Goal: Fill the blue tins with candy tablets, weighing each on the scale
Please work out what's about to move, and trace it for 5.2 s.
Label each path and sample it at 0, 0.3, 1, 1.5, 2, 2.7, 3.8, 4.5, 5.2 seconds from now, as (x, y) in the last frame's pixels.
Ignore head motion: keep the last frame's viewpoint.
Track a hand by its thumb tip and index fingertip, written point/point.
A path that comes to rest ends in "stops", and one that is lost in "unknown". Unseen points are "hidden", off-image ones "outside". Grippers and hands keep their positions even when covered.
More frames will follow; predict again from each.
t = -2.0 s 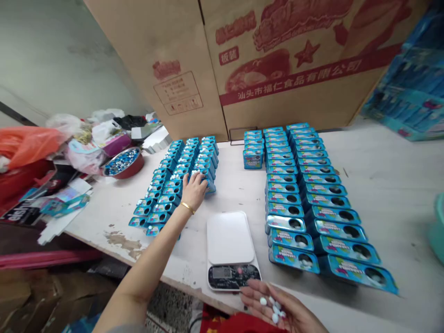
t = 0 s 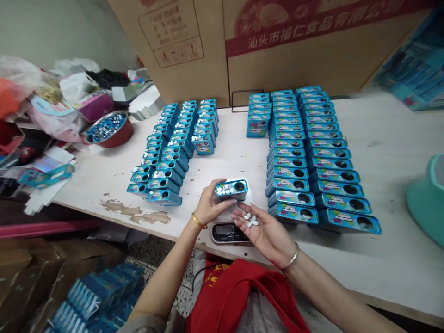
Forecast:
blue candy tin: (231, 191) (232, 190) (237, 188) (236, 190) (236, 190) (236, 190) (236, 190) (243, 184) (256, 125)
handful of white candy tablets: (251, 220) (255, 224) (247, 219) (259, 221) (281, 252) (263, 244) (274, 244) (258, 228) (262, 232)
left hand: (236, 202)/(227, 182) (229, 200)/(226, 182) (232, 192)/(232, 191) (240, 202)/(247, 191) (209, 192)/(209, 186) (226, 195)/(227, 196) (232, 192)/(232, 188) (250, 207)/(248, 191) (255, 127)/(258, 117)
right hand: (249, 205)/(243, 205) (252, 210)/(245, 209) (245, 204)/(236, 204) (258, 206)/(251, 203) (272, 232)/(264, 235) (255, 227)/(246, 230) (269, 229)/(262, 231) (257, 210)/(248, 218) unknown

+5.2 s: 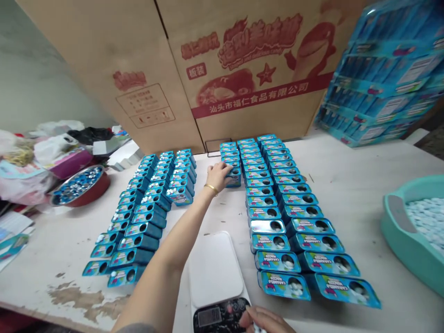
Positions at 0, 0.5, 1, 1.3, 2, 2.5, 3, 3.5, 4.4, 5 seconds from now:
blue candy tin: (180, 195) (185, 198) (224, 265) (219, 267) (219, 267) (219, 267) (219, 267) (219, 267) (219, 267) (234, 187)
left hand: (232, 178)/(233, 169) (185, 202)/(186, 199) (224, 270)/(221, 262) (214, 274)/(205, 250) (188, 288)/(188, 269) (203, 285)/(209, 272) (206, 279)/(207, 277) (205, 276)/(206, 277) (233, 308)/(224, 255) (230, 191)/(233, 181)

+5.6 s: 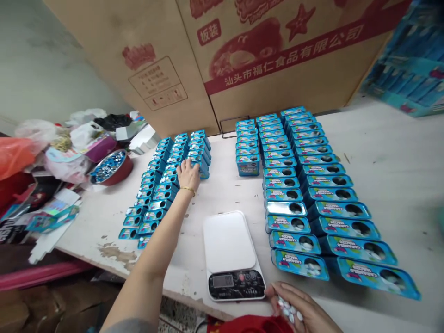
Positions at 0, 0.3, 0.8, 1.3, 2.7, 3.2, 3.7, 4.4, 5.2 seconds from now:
blue candy tin: (201, 169) (210, 195) (229, 246) (229, 246) (229, 246) (229, 246) (229, 246) (229, 246) (230, 216)
handful of white candy tablets: (296, 322) (299, 329) outside outside (266, 302) (265, 294) (275, 303) outside outside
left hand: (200, 174)/(199, 169) (211, 199)/(208, 195) (234, 258)/(231, 234) (189, 251)/(189, 244) (254, 298)/(259, 291) (236, 271)/(245, 267) (231, 249)/(236, 243) (190, 255)/(187, 254) (233, 223)/(233, 207)

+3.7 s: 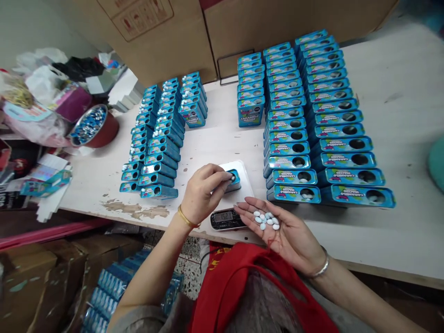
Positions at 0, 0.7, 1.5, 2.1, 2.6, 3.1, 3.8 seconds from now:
blue candy tin: (231, 180) (231, 180) (227, 158) (249, 117) stops
blue candy tin: (193, 115) (193, 115) (193, 115) (193, 115) (198, 126) (231, 181) (224, 180)
handful of white candy tablets: (266, 220) (280, 244) (276, 239) (279, 233) (282, 227) (287, 248) (287, 255)
left hand: (228, 183)/(233, 177) (188, 190)/(186, 189) (230, 163)/(230, 149) (222, 108)/(218, 94) (199, 129)/(198, 128) (241, 192)/(237, 179) (281, 256)/(277, 253)
right hand: (263, 203)/(246, 198) (272, 227)/(258, 224) (268, 221)/(256, 222) unknown

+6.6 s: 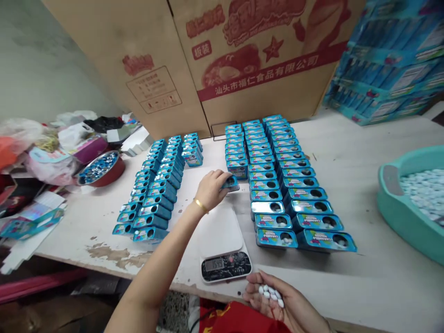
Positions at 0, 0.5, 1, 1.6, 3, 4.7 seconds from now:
blue candy tin: (230, 183) (238, 176) stops
blue candy tin: (192, 157) (189, 154) (195, 168) (222, 222) (239, 186) (239, 186)
handful of white candy tablets: (271, 295) hidden hidden (280, 310) (266, 302) (270, 269)
left hand: (230, 190)/(231, 179) (208, 157)/(204, 150) (194, 168)/(195, 167) (230, 240)/(228, 219) (227, 256)/(216, 229) (196, 159)/(196, 157)

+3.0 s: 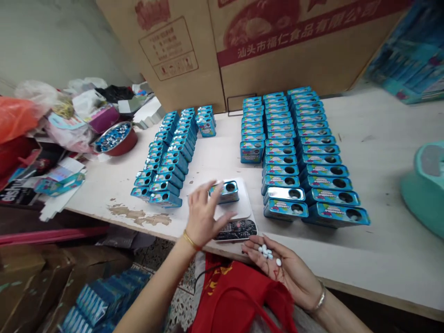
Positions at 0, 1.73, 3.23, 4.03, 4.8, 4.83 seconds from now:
blue candy tin: (206, 127) (209, 127) (227, 192) stops
handful of white candy tablets: (267, 253) (273, 231) (277, 266) (268, 247) (264, 243) (263, 243)
left hand: (235, 215)/(228, 191) (208, 130)/(209, 128) (269, 261)/(266, 260) (252, 218)/(253, 208) (273, 261)/(271, 261) (271, 259)/(270, 259)
right hand: (260, 239)/(253, 238) (266, 222)/(262, 222) (263, 246)/(258, 242) (265, 227)/(250, 225) (263, 241)/(253, 238) (262, 240)/(255, 237)

